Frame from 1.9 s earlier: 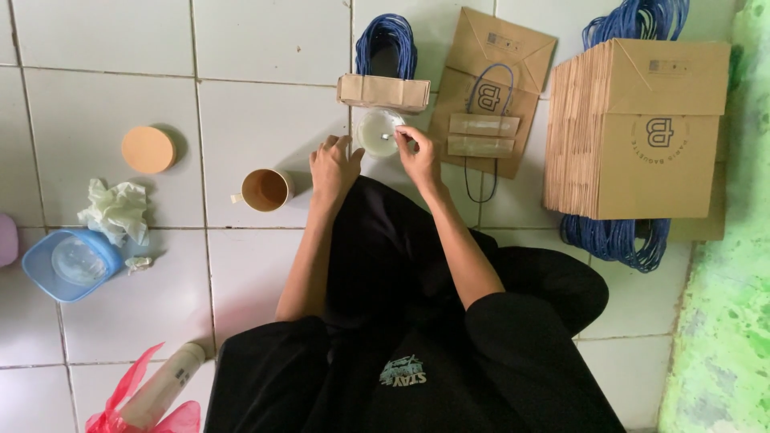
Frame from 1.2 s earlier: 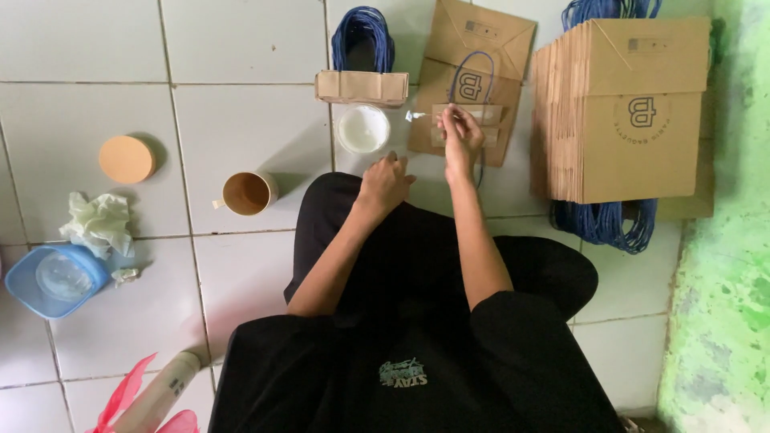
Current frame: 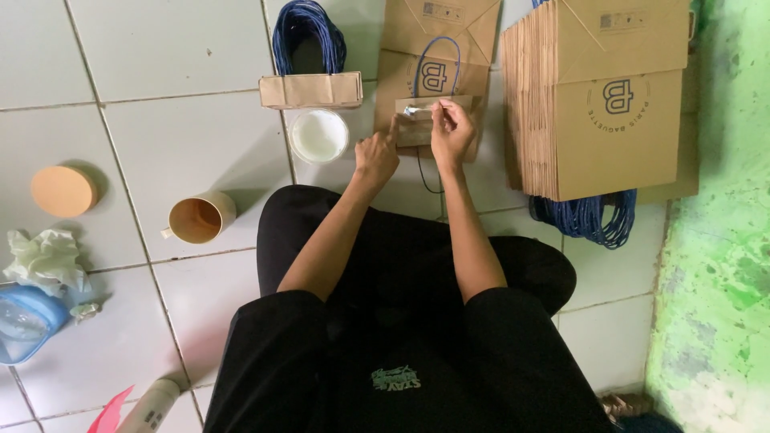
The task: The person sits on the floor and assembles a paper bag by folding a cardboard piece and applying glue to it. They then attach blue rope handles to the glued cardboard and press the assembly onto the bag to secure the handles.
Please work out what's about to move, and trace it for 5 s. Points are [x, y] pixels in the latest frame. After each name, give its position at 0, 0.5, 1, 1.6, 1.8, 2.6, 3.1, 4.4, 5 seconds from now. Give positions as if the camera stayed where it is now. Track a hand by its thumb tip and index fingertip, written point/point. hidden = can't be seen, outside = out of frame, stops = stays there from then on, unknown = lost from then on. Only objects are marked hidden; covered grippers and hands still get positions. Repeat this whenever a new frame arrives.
small wooden glue stick: [419, 109] [416, 112] [479, 109] [475, 109] [462, 111] [443, 130] [419, 113] [347, 134] [357, 128]
blue rope handle with cardboard strip: [421, 135] [421, 135] [421, 135] [421, 135] [421, 135] [421, 135] [421, 135] [421, 135] [451, 138]
left hand: [386, 152]/[396, 118] [386, 153]/[395, 119] [386, 154]/[394, 119] [384, 151]/[391, 115] [385, 151]/[392, 116] [383, 136]/[393, 123] [381, 139]/[397, 118] [368, 141]/[356, 133] [403, 144]/[400, 125]
right hand: [437, 102]/[440, 99] [434, 105]/[439, 101] [496, 110]/[500, 107] [498, 110]/[501, 108] [480, 107]/[482, 105] [460, 127]/[462, 124] [433, 112]/[434, 110] [377, 127]/[378, 120] [464, 135]/[478, 132]

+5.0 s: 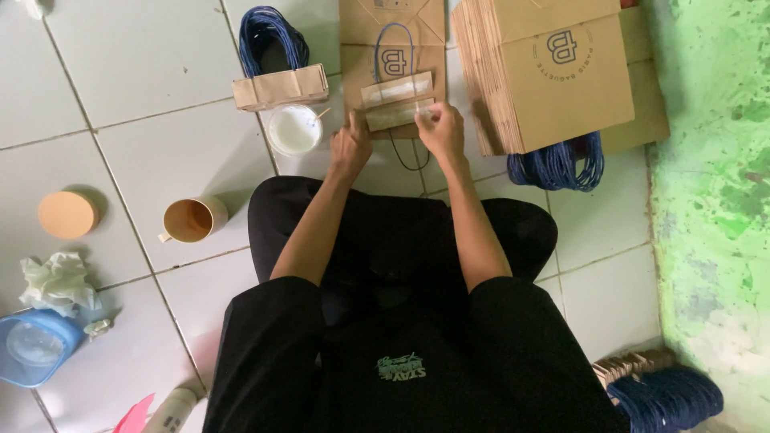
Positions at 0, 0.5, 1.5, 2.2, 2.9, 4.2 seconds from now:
brown paper bag with logo: [393, 55] [393, 55] [393, 55] [386, 88] [370, 87] [352, 61]
blue rope handle with cardboard strip: [399, 114] [412, 94] [492, 366] [421, 280] [474, 144] [431, 122]
left hand: [364, 133]/[358, 116] [377, 145]/[360, 107] [384, 210]/[382, 209] [373, 199]/[367, 185] [388, 179]/[358, 140] [362, 146]/[334, 118]
right hand: [415, 112]/[429, 108] [438, 119]/[439, 118] [477, 305]/[466, 293] [444, 265]/[434, 256] [458, 151]/[449, 152] [431, 147]/[427, 153]

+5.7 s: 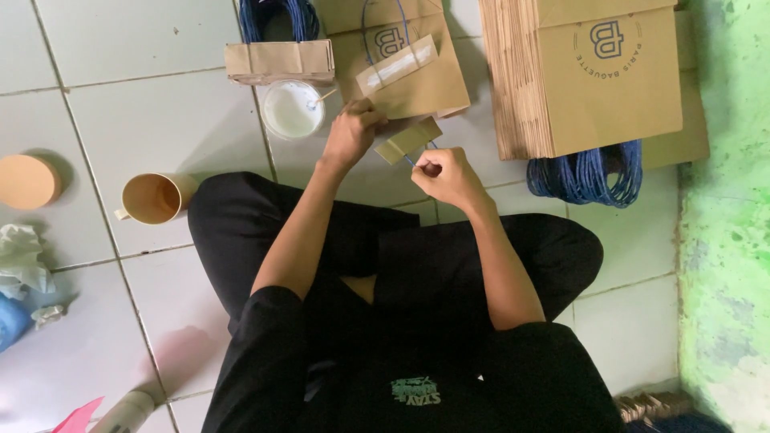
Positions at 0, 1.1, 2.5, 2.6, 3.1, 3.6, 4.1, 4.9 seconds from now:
brown paper bag with logo: [391, 46] [402, 50] [403, 66] stops
blue rope handle with cardboard strip: [408, 141] [413, 113] [418, 129] stops
left hand: [378, 119]/[381, 123] [390, 118]/[388, 116] [391, 136]/[389, 137] stops
right hand: [418, 172]/[421, 179] [406, 149]/[408, 157] [396, 164]/[398, 166] [396, 164]/[399, 166] [430, 151]/[437, 148] [428, 151]/[429, 147] stops

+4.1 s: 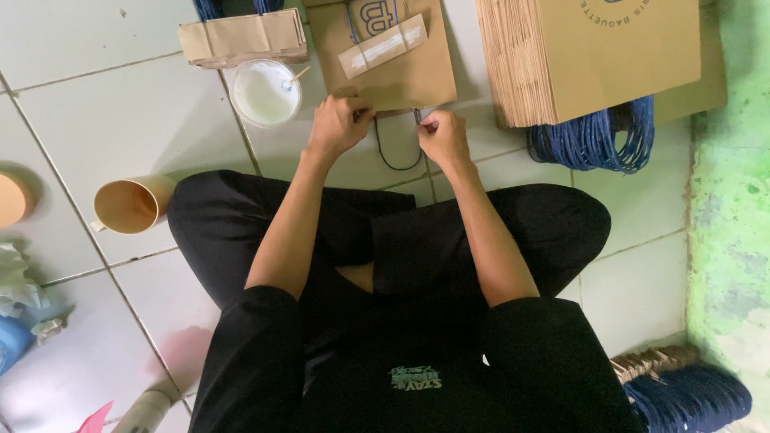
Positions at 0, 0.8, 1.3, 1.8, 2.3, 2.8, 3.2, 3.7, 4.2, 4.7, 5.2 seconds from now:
brown paper bag with logo: [380, 34] [380, 33] [381, 32] [380, 32] [380, 32] [380, 35] [376, 30] [366, 28] [368, 26] [367, 21] [360, 19]
blue rope handle with cardboard strip: [396, 114] [400, 115] [402, 115] [400, 116] [400, 116] [382, 140] stops
left hand: [371, 113]/[369, 115] [370, 113]/[370, 113] [372, 112]/[371, 112] [372, 114]/[370, 113] [371, 115]/[371, 113] [367, 113]/[364, 109] [369, 111]/[356, 104] [364, 106]/[358, 103] [363, 110]/[358, 103] [352, 107]/[343, 79] [346, 100]/[346, 84]
right hand: [419, 127]/[419, 123] [419, 127]/[418, 123] [420, 127]/[420, 122] [418, 127]/[418, 122] [417, 126]/[419, 122] [412, 112]/[418, 108] [397, 131]/[372, 103] [388, 136]/[368, 112] [384, 131]/[368, 105] [359, 136]/[343, 116] [360, 137]/[341, 104]

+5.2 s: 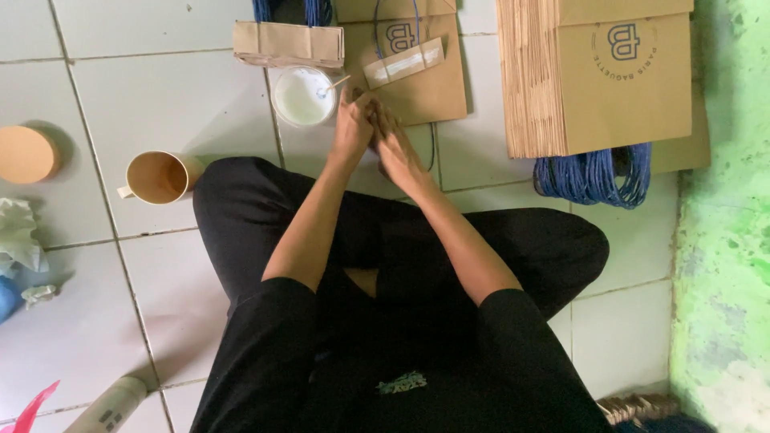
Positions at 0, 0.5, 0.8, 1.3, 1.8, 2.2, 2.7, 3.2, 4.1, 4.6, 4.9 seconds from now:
brown paper bag with logo: [401, 46] [399, 43] [396, 43] [399, 42] [398, 40] [400, 41] [388, 37] [405, 45] [436, 31] stops
blue rope handle with cardboard strip: [403, 63] [403, 63] [403, 63] [403, 63] [403, 63] [403, 63] [403, 63] [415, 70] [442, 103] [440, 118] [533, 47]
left hand: [374, 115]/[378, 101] [364, 110]/[370, 100] [373, 112]/[372, 105] [388, 124]/[374, 99] [382, 125]/[371, 105] [383, 129]/[368, 113] [378, 110]/[344, 59] [392, 107]/[376, 83] [405, 120]/[404, 86] [403, 128]/[418, 76] [406, 127]/[413, 124]
right hand: [383, 150]/[371, 116] [378, 142]/[364, 122] [386, 162]/[386, 124] [396, 158]/[392, 115] [398, 153]/[385, 122] [429, 145]/[431, 127] [434, 114]/[436, 106] [455, 109]/[465, 104] [491, 87]/[490, 85] [466, 112]/[464, 118] [553, 78]/[550, 86]

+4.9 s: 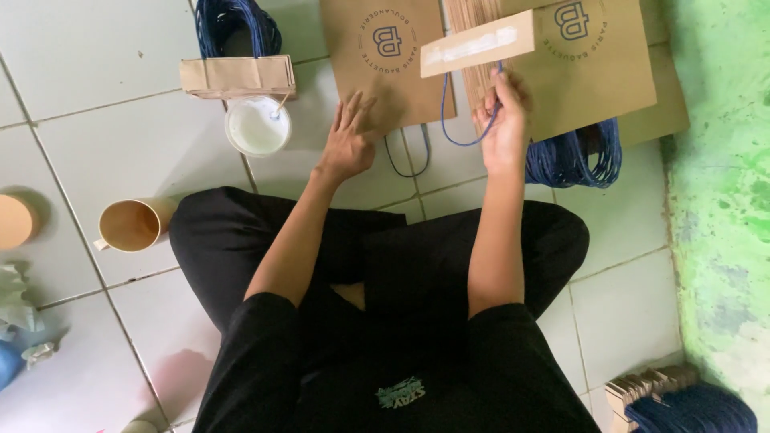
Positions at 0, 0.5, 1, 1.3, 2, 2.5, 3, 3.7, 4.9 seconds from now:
brown paper bag with logo: [386, 46] [389, 49] [384, 34] [379, 30] [371, 33] [371, 30] [365, 29] [366, 29] [367, 41]
blue rope handle with cardboard strip: [476, 45] [505, 34] [500, 41] [530, 87] [388, 137] [397, 120] [384, 122] [382, 127] [392, 112]
left hand: [371, 139]/[378, 134] [382, 144]/[387, 140] [356, 100]/[362, 96] [344, 80]/[346, 72] [330, 79]/[347, 57] [337, 86]/[355, 67] [331, 88]/[352, 70] [330, 89]/[350, 68] [351, 112]/[364, 103]
right hand: [498, 74]/[497, 81] [518, 75]/[512, 66] [515, 85]/[500, 67] [505, 149]/[500, 148] [396, 178]/[395, 190] [394, 152]/[409, 173] [393, 155]/[425, 161] [394, 159]/[425, 164] [386, 142]/[388, 145]

